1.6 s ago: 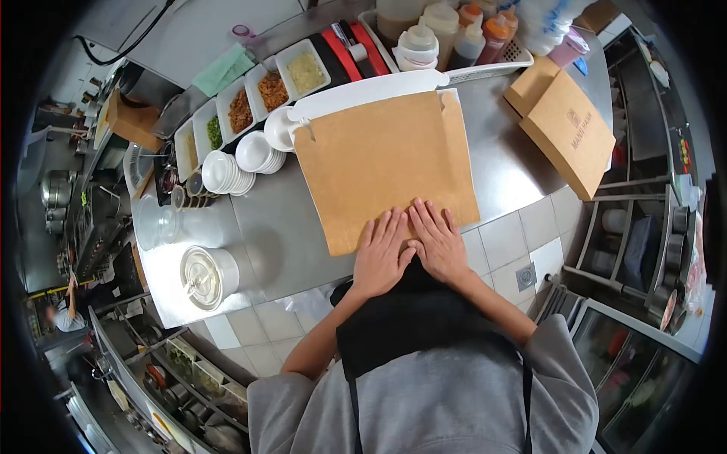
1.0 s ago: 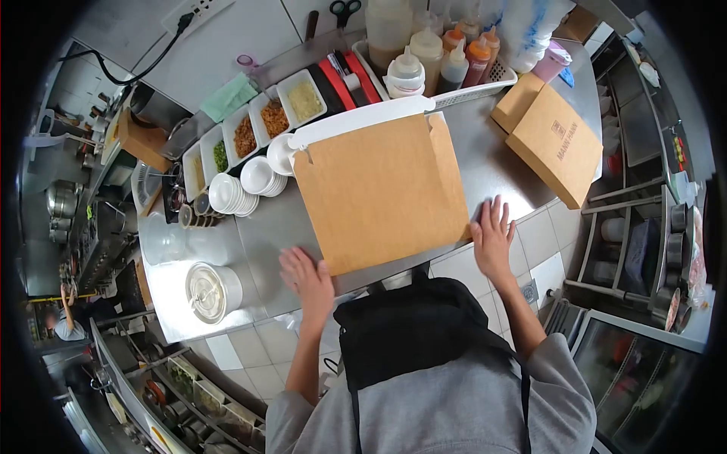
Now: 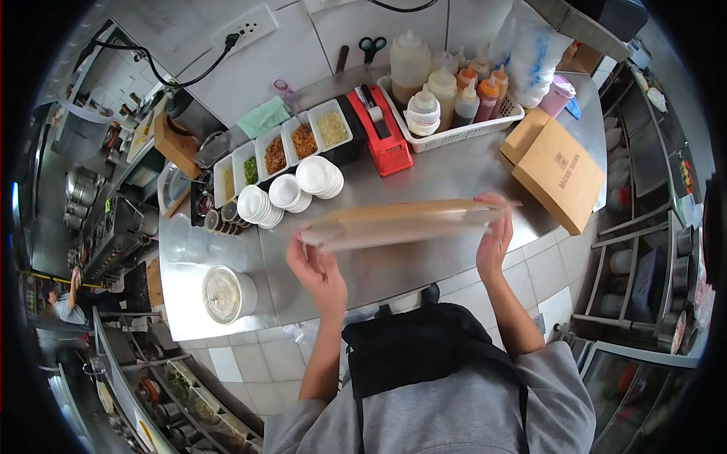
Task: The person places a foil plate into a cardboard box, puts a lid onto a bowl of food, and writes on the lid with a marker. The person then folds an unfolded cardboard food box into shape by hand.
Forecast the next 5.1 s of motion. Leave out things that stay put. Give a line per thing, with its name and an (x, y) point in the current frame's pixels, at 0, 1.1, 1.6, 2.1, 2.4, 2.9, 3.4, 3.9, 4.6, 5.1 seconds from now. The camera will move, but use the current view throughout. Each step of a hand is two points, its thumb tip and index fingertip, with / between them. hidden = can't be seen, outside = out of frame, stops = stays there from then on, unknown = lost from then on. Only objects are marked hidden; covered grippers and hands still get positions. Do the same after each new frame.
large brown cardboard food box with white interior: (403, 222) (411, 242) (422, 247) (405, 246) (402, 246) (401, 247) (398, 255) (401, 251) (394, 250) (406, 253)
left hand: (329, 249)/(296, 232) (383, 298)/(378, 282) (378, 310)/(375, 290) (365, 286)/(369, 277) (373, 296)/(377, 286) (379, 300)/(379, 286) (376, 292)/(374, 274) (382, 281)/(377, 259) (353, 279)/(339, 253) (363, 316)/(369, 298)
right hand: (496, 215)/(487, 196) (451, 290)/(459, 275) (442, 288)/(439, 276) (449, 284)/(447, 270) (444, 284)/(442, 268) (435, 288)/(429, 268) (441, 283)/(440, 261) (407, 271)/(408, 247) (432, 250)/(436, 223) (475, 244)/(507, 214)

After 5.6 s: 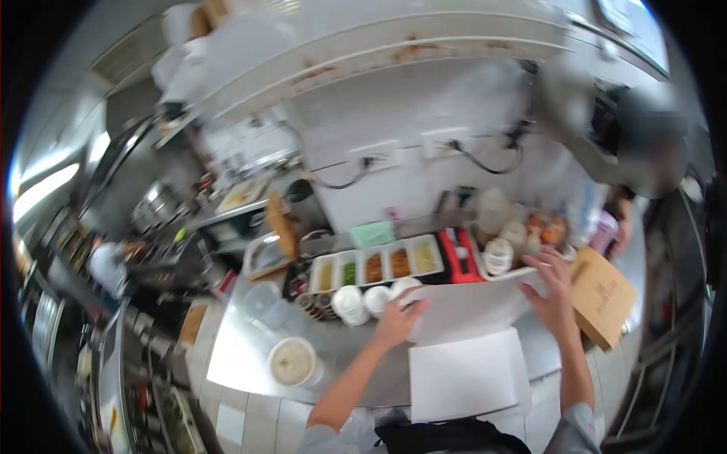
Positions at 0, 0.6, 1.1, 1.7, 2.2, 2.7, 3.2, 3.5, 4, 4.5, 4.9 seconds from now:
large brown cardboard food box with white interior: (466, 343) (480, 328) (475, 338) (459, 352) (451, 376) (467, 410) (464, 401) (460, 411) (464, 408) stops
left hand: (425, 303)/(424, 289) (447, 266)/(449, 251) (451, 264)/(449, 253) (449, 267)/(442, 256) (438, 301)/(438, 296) (443, 334)/(439, 327) (438, 334)/(438, 328) (441, 341)/(439, 336) (448, 337)/(444, 329) (445, 330)/(437, 323) (445, 328)/(438, 328)
right hand: (527, 287)/(531, 261) (497, 261)/(490, 255) (495, 252)/(486, 246) (481, 262)/(479, 255) (482, 291)/(481, 286) (478, 323)/(475, 317) (475, 329)/(475, 324) (466, 337)/(466, 321) (463, 332)/(461, 326) (481, 320)/(481, 313) (473, 320)/(472, 315)

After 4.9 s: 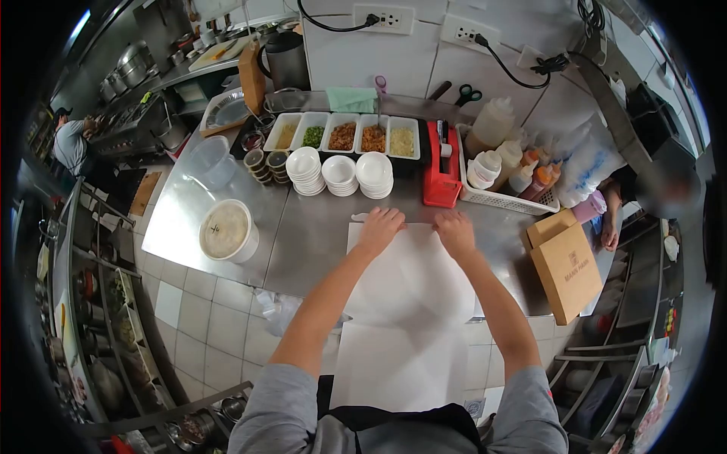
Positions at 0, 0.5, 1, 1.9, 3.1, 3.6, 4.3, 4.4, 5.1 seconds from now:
large brown cardboard food box with white interior: (404, 323) (402, 327) (405, 322) (404, 330) (389, 326) (393, 323) (388, 326) stops
left hand: (406, 227)/(398, 224) (392, 241)/(402, 230) (404, 261)/(404, 234) (377, 254)/(370, 230) (449, 231)/(455, 225) (447, 222)/(458, 219) (447, 231)/(444, 224) (439, 227)/(437, 219) (452, 220)/(441, 222)
right hand: (439, 228)/(440, 222) (430, 249)/(433, 227) (411, 258)/(417, 238) (402, 249)/(406, 232) (448, 261)/(470, 244) (447, 262)/(457, 251) (443, 263)/(449, 254) (443, 263)/(449, 255) (439, 265)/(444, 257)

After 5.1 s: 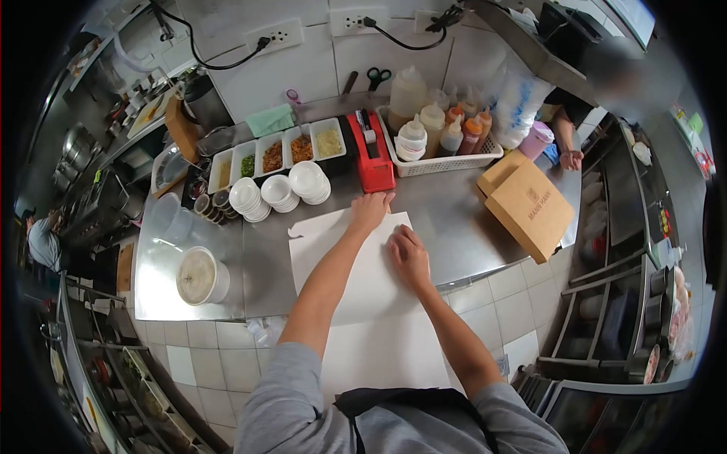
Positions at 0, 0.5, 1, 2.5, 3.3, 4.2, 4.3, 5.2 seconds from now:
large brown cardboard food box with white interior: (368, 318) (368, 320) (369, 322) (367, 318) (360, 298) (355, 310) (356, 309) (360, 300)
left hand: (394, 198)/(386, 204) (277, 230)/(284, 225) (299, 221)/(300, 217) (297, 228)/(297, 221) (320, 408)/(311, 389) (321, 408)/(320, 403) (318, 403)/(314, 395) (337, 401)/(343, 405)
right hand: (394, 245)/(396, 236) (391, 248)/(393, 241) (390, 248)/(393, 239) (393, 243)/(393, 237) (463, 304)/(461, 297) (457, 379)/(448, 358) (455, 378)/(447, 358) (447, 362)/(443, 360)

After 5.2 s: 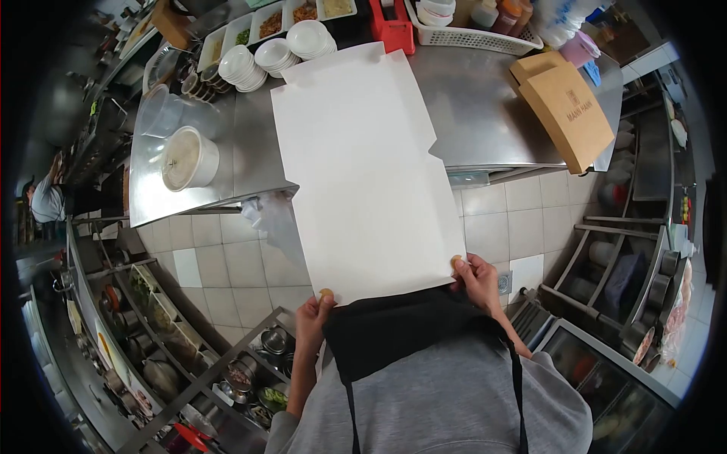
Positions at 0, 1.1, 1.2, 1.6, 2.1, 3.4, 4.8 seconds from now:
large brown cardboard food box with white interior: (363, 173) (388, 155) (383, 161) (361, 153) (349, 158) (365, 165) (359, 154)
left hand: (328, 295)/(335, 301) (294, 190)/(294, 163) (295, 179)/(291, 158) (279, 129)/(278, 113) (424, 83)/(424, 72) (434, 96)/(438, 93) (462, 188)/(464, 173)
right hand: (458, 261)/(453, 259) (365, 285)/(360, 275) (352, 293)/(349, 290) (452, 180)/(443, 162) (450, 88)/(447, 81) (466, 92)/(464, 90) (492, 165)/(481, 154)

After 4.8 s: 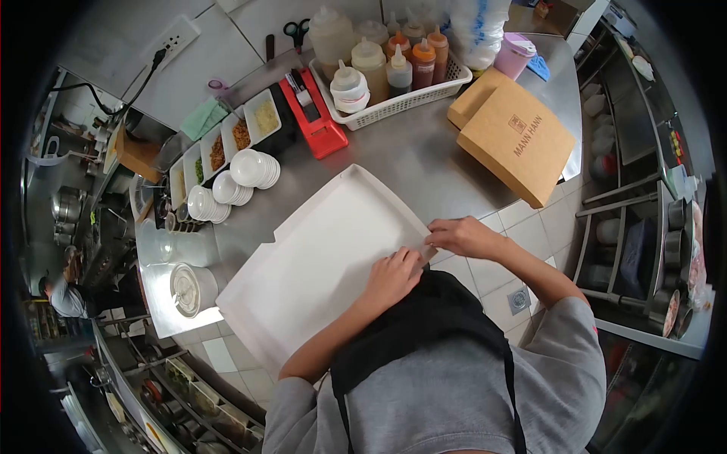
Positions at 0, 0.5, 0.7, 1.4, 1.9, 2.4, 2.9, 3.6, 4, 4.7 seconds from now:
large brown cardboard food box with white interior: (318, 275) (319, 268) (319, 267) (319, 268) (342, 226) (351, 229) (350, 237) (335, 246) (329, 250) (322, 260)
left hand: (419, 272)/(417, 258) (408, 243)/(409, 239) (413, 244)/(413, 240) (418, 245)/(416, 238) (355, 284)/(352, 273) (261, 271)/(251, 266) (266, 286)/(263, 283) (255, 276)/(250, 277) (254, 280)/(252, 281) (270, 309)/(249, 310)
right hand: (441, 244)/(426, 238) (440, 220)/(438, 219) (438, 228)/(437, 224) (435, 244)/(432, 238) (464, 190)/(456, 179) (260, 252)/(247, 242) (255, 262)/(249, 261) (249, 252)/(241, 257) (248, 252)/(243, 258) (232, 240)/(222, 244)

